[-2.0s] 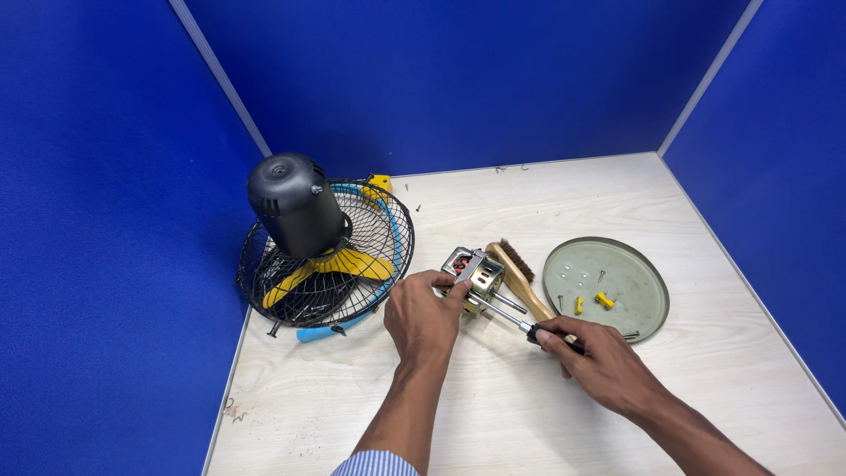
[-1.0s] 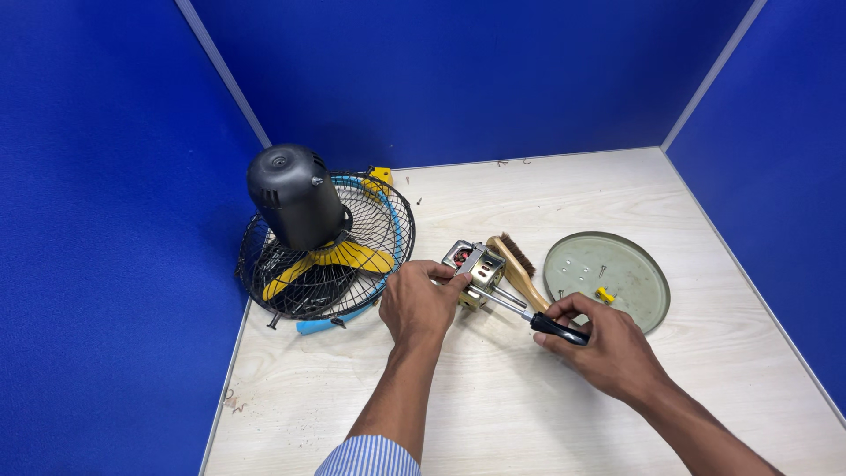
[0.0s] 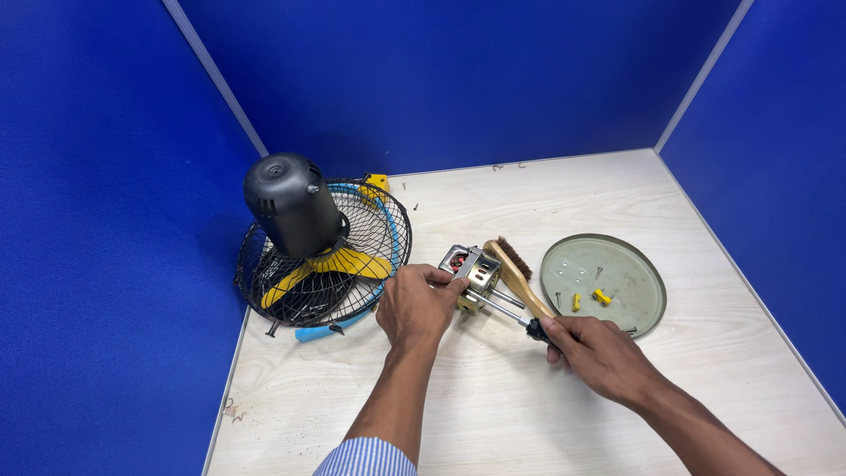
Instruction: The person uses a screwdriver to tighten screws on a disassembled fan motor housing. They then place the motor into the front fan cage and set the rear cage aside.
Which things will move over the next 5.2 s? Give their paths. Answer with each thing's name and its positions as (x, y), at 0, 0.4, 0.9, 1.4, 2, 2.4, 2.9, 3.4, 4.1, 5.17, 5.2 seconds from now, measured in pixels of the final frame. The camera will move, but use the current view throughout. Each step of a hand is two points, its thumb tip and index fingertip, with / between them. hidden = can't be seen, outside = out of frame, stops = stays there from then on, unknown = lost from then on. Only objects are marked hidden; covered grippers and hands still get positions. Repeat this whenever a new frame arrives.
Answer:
metal fan motor: (469, 276) (470, 276) (473, 275) (471, 273) (478, 275) (475, 274) (479, 271) (478, 271) (503, 275) (490, 272) (489, 272)
left hand: (464, 289)/(451, 289) (463, 289)/(450, 287) (467, 289)/(453, 287) (477, 313)/(452, 285) (489, 313)/(455, 280) (488, 310)/(456, 280) (484, 304)/(459, 273) (481, 305)/(457, 274) (507, 314)/(482, 277) (498, 306)/(472, 277) (498, 305)/(472, 276)
right hand: (539, 326)/(550, 353) (538, 334)/(549, 350) (544, 322)/(558, 354) (544, 332)/(550, 349) (548, 329)/(553, 341) (550, 330)/(558, 346) (542, 328)/(547, 359) (533, 338)/(543, 322) (547, 334)/(558, 338) stops

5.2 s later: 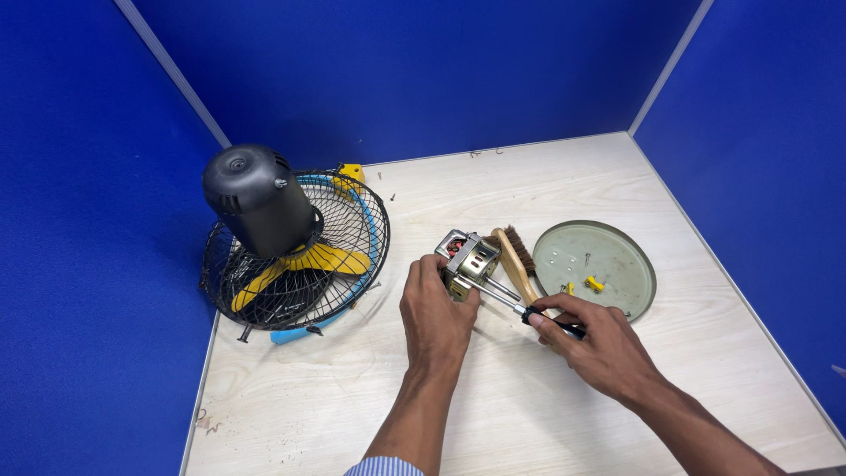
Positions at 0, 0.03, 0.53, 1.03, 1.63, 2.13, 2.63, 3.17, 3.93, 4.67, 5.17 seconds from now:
black-handled screwdriver: (527, 315) (527, 314) (529, 312) (530, 316) (541, 331) (551, 354) (536, 329) (512, 318) (508, 320) stops
metal fan motor: (467, 262) (466, 262) (468, 261) (470, 262) (473, 262) (460, 261) (441, 289) (432, 302) stops
black plastic motor cover: (259, 200) (259, 200) (259, 200) (259, 200) (259, 200) (259, 200) (259, 200) (259, 200) (259, 200) (395, 121) (588, 167)
black wire fan cage with clips: (296, 243) (296, 243) (296, 243) (296, 243) (296, 243) (296, 243) (296, 243) (296, 243) (274, 257) (265, 243) (275, 241)
left hand: (477, 295)/(449, 267) (477, 295)/(449, 267) (476, 296)/(449, 265) (477, 300)/(451, 267) (481, 307)/(456, 270) (459, 269)/(426, 256) (430, 288)/(431, 300) (409, 302)/(382, 317) (244, 284)/(181, 316) (240, 279)/(173, 295) (234, 270)/(174, 289)
right hand: (530, 319)/(538, 317) (530, 319)/(538, 317) (532, 325)/(544, 326) (532, 320)/(535, 338) (536, 346)/(547, 356) (551, 370)/(564, 379) (534, 345)/(544, 356) (517, 355)/(533, 315) (307, 256)/(337, 191) (354, 153)/(409, 82) (561, 170)/(588, 162)

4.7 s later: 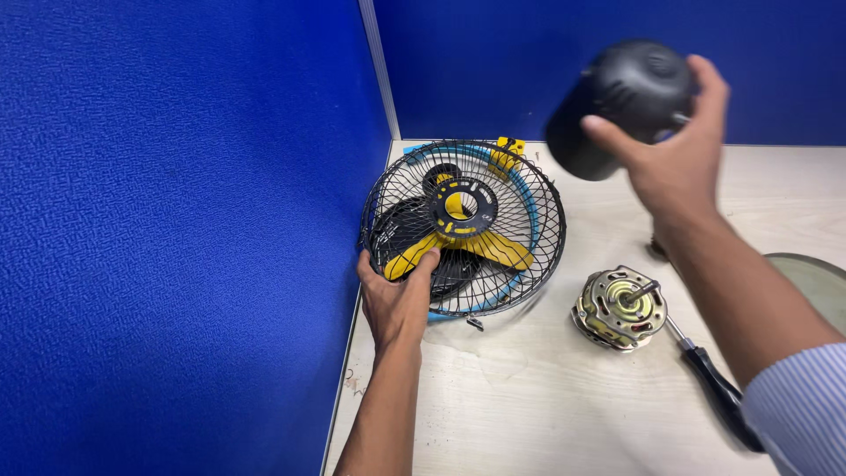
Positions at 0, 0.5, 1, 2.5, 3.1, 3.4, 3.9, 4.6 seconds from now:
black plastic motor cover: (621, 108) (798, 194) hidden (838, 212) stops
black wire fan cage with clips: (463, 218) (466, 218) (460, 227) (658, 249) (660, 319) (651, 318) (640, 314) (639, 313)
left hand: (438, 251)/(358, 253) (428, 241)/(359, 248) (418, 248)/(353, 249) (579, 310)/(561, 289) (577, 325)/(587, 331) (572, 347)/(565, 336) (514, 346)/(572, 337) (536, 316)/(586, 311)
right hand: (590, 138)/(690, 65) (776, 192)/(814, 188) unknown

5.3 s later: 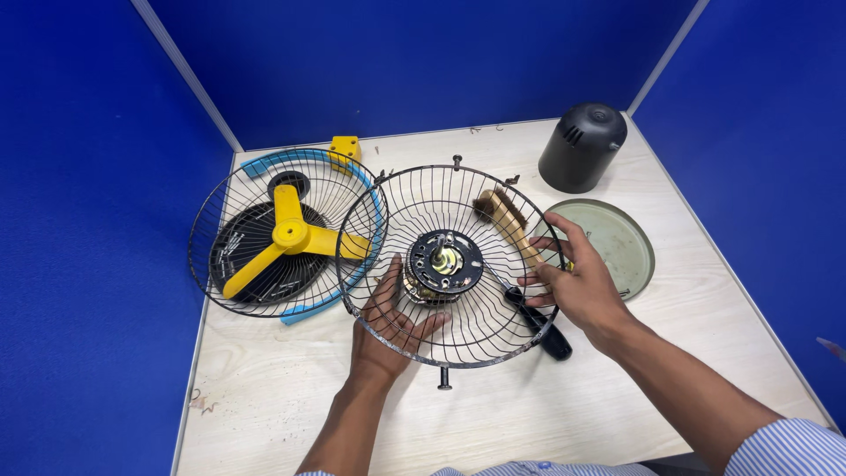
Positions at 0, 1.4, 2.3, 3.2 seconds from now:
metal fan motor: (438, 274) (465, 272) stops
black wire fan cage with clips: (448, 263) (471, 267) stops
left hand: (437, 326)/(393, 268) (484, 307)/(426, 260) (479, 310)/(426, 257) (476, 311)/(434, 253)
right hand: (541, 264)/(549, 214) (566, 281)/(577, 225) (563, 273)/(569, 216) (564, 273)/(569, 218)

